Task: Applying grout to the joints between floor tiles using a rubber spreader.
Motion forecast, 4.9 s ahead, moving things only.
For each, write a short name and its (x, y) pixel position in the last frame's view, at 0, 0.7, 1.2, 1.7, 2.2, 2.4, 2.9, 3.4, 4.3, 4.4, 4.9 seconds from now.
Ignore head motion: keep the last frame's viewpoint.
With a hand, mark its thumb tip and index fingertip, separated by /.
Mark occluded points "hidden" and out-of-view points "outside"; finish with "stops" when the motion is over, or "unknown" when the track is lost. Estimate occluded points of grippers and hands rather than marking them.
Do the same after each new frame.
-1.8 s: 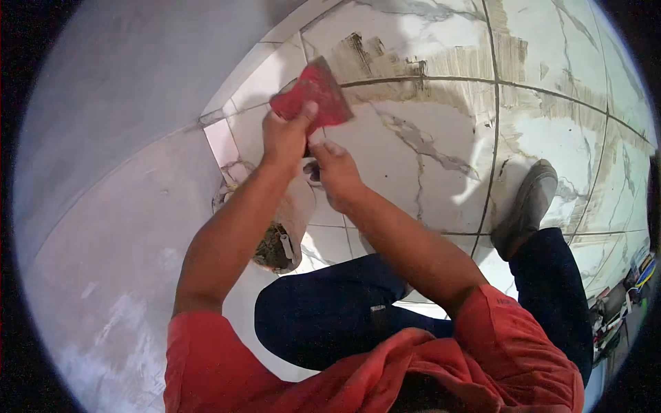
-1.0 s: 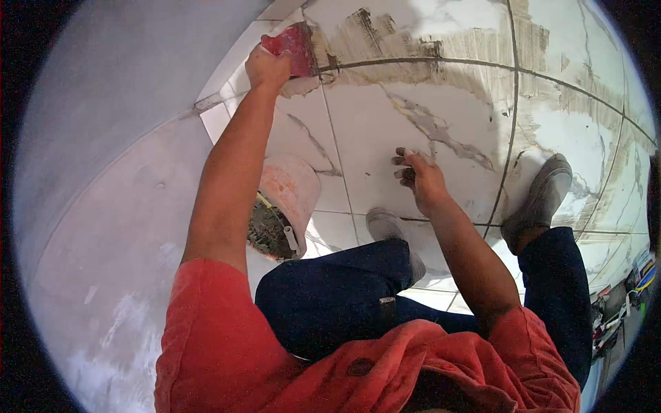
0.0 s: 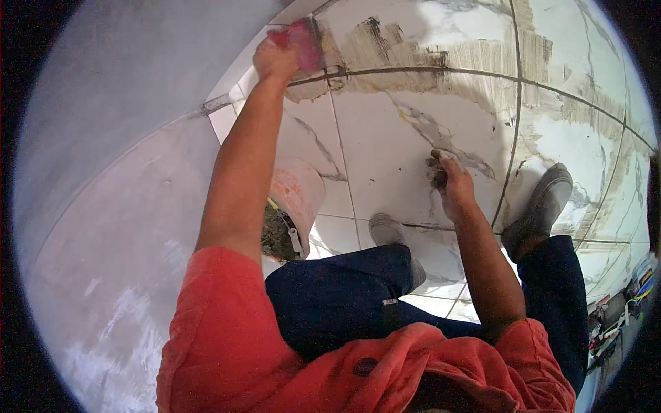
red rubber grout spreader: (301, 45) (334, 59) (271, 76) (337, 100) (338, 71) (360, 103) (289, 92) (282, 102) (260, 114) (250, 112) (257, 101)
left hand: (299, 47)/(290, 47) (326, 58)/(320, 53) (263, 75)/(263, 68) (335, 115)/(323, 99) (272, 199)/(284, 174) (226, 291)/(232, 268) (245, 349)/(244, 322) (257, 356)/(267, 336) (312, 409)/(312, 392) (318, 410)/(315, 395) outside/(316, 409)
right hand: (446, 158)/(435, 153) (453, 155)/(444, 154) (444, 153)/(435, 149) (358, 140)/(348, 109) (367, 77)/(346, 68) (384, 97)/(363, 95) (311, 89)/(298, 86) (302, 97)/(292, 97) (272, 104)/(262, 105) (267, 105)/(257, 107) (270, 94)/(263, 92)

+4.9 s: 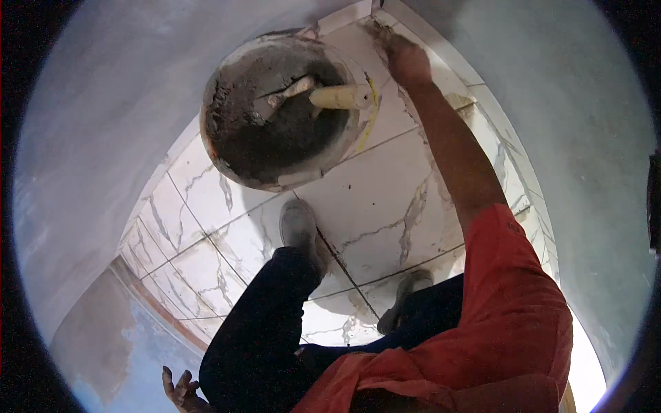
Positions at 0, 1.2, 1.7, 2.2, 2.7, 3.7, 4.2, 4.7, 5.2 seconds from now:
red rubber grout spreader: (375, 32) (417, 93) (403, 71) (374, 34) (422, 62) (459, 168) (451, 167) (451, 182) (452, 139)
left hand: (209, 406)/(169, 393) outside/(187, 383) (211, 410)/(180, 385) (215, 406)/(175, 392) outside/(194, 386) outside/(213, 410) outside/(237, 409) outside/(232, 410) outside/(223, 398)
right hand: (389, 47)/(385, 38) (417, 109)/(415, 100) (406, 74)/(407, 69) (393, 50)/(392, 43) (425, 74)/(428, 69) (499, 177)/(478, 135) (481, 220)/(468, 179) (481, 180)/(474, 170) (458, 139)/(450, 122)

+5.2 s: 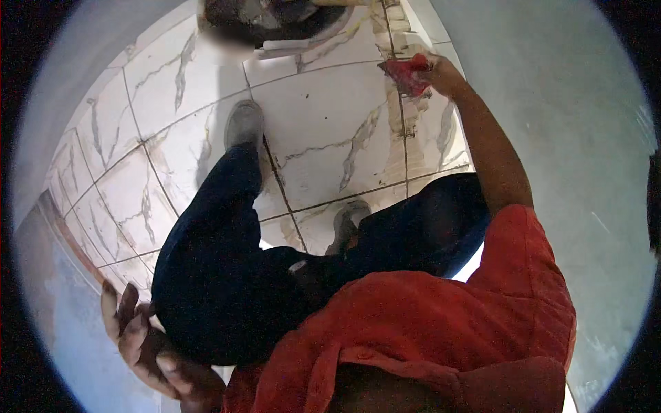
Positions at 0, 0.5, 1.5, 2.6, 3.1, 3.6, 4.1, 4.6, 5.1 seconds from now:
red rubber grout spreader: (407, 74) (374, 60) (364, 45) (336, 71) (334, 72) (362, 40) (332, 73) (316, 59) (317, 61)
left hand: (153, 369)/(136, 314) (140, 364)/(132, 314) (133, 356)/(141, 318) (146, 370)/(140, 338) (150, 368)/(138, 335) (144, 365)/(145, 341) (149, 364)/(142, 336) (154, 374)/(142, 340) (154, 367)/(140, 334)
right hand: (413, 73)/(408, 61) (381, 57)/(373, 47) (371, 48)/(369, 35) (344, 66)/(338, 59) (342, 66)/(337, 52) (368, 44)/(365, 37) (337, 68)/(335, 56) (320, 51)/(326, 46) (326, 57)/(324, 50)

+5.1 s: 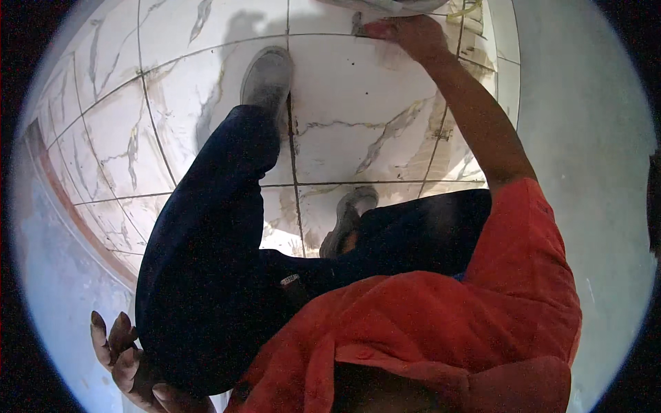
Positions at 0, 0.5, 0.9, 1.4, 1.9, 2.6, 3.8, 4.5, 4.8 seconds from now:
red rubber grout spreader: (379, 29) (393, 21) (446, 21) (453, 49) (335, 41) (367, 39) (428, 76) (337, 34) (407, 26)
bucket of grout: (387, 6) (387, 6) (387, 6) (387, 6) (387, 6) (387, 6) (163, 10) (136, 22) (136, 22)
left hand: (141, 383)/(119, 337) (149, 390)/(124, 338) (147, 387)/(126, 334) (137, 380)/(125, 332) (157, 398)/(129, 343) (99, 135)/(117, 105) (129, 59)/(136, 52) (84, 103)/(81, 101) (138, 2)/outside
right hand: (392, 29)/(391, 20) (399, 27)/(405, 17) (451, 23)/(449, 15) (456, 50)/(457, 37) (364, 47)/(366, 33) (380, 35)/(387, 27) (441, 92)/(444, 87) (351, 32)/(346, 17) (411, 27)/(414, 18)

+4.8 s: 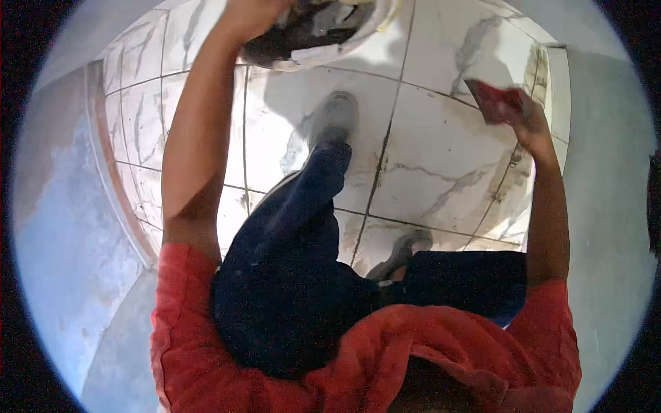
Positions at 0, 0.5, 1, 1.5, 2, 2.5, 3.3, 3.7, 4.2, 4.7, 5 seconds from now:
red rubber grout spreader: (495, 102) (522, 167) (520, 164) (524, 167) (521, 160) (516, 156) stops
small metal putty knife: hidden hidden hidden outside (303, 3) (290, 14) (321, 8) (318, 19) (307, 15) (313, 28) (316, 27)
left hand: outside (340, 10)/outside outside outside (288, 22)/outside (287, 37)/(295, 25) (308, 46)/(323, 29) (295, 53)/(311, 34) (305, 30)/(307, 17) (310, 41)/(303, 33) (320, 42)/(310, 35)
right hand: (499, 105)/(500, 96) (527, 175)/(531, 172) (527, 171)/(531, 169) (529, 175)/(533, 172) (526, 168)/(531, 165) (524, 163)/(527, 160) (522, 165)/(527, 162) (520, 166)/(526, 161) (521, 167)/(525, 162) (524, 160)/(527, 158) (523, 162)/(527, 158)

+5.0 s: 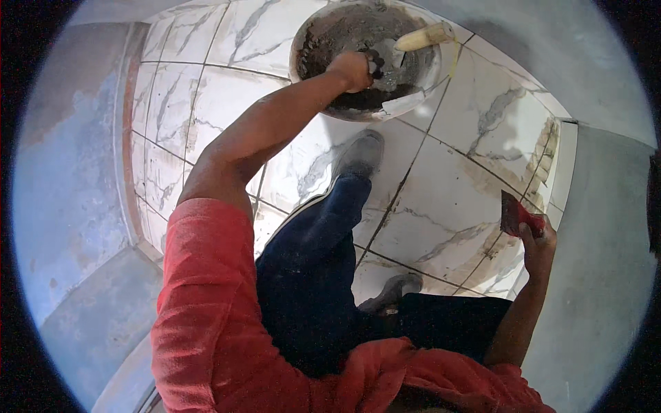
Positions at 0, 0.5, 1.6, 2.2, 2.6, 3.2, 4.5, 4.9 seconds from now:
red rubber grout spreader: (518, 217) (518, 215) (520, 217) (524, 200) (497, 125) (456, 137) (459, 112) (465, 114)
small metal putty knife: (372, 66) (375, 56) (372, 76) (369, 63) (370, 67) (388, 78) (400, 69) (409, 62)
left hand: (368, 80)/(361, 70) (376, 74)/(375, 63) (362, 96)/(369, 93) (345, 35)/(354, 37) (333, 39)/(346, 36) (343, 33)/(355, 40) (372, 39)/(377, 47) (378, 24)/(383, 37)
right hand: (522, 224)/(526, 221) (522, 221)/(526, 219) (524, 224)/(527, 223) (533, 208)/(530, 196) (513, 144)/(505, 119) (457, 142)/(452, 115) (476, 126)/(468, 101) (482, 127)/(476, 102)

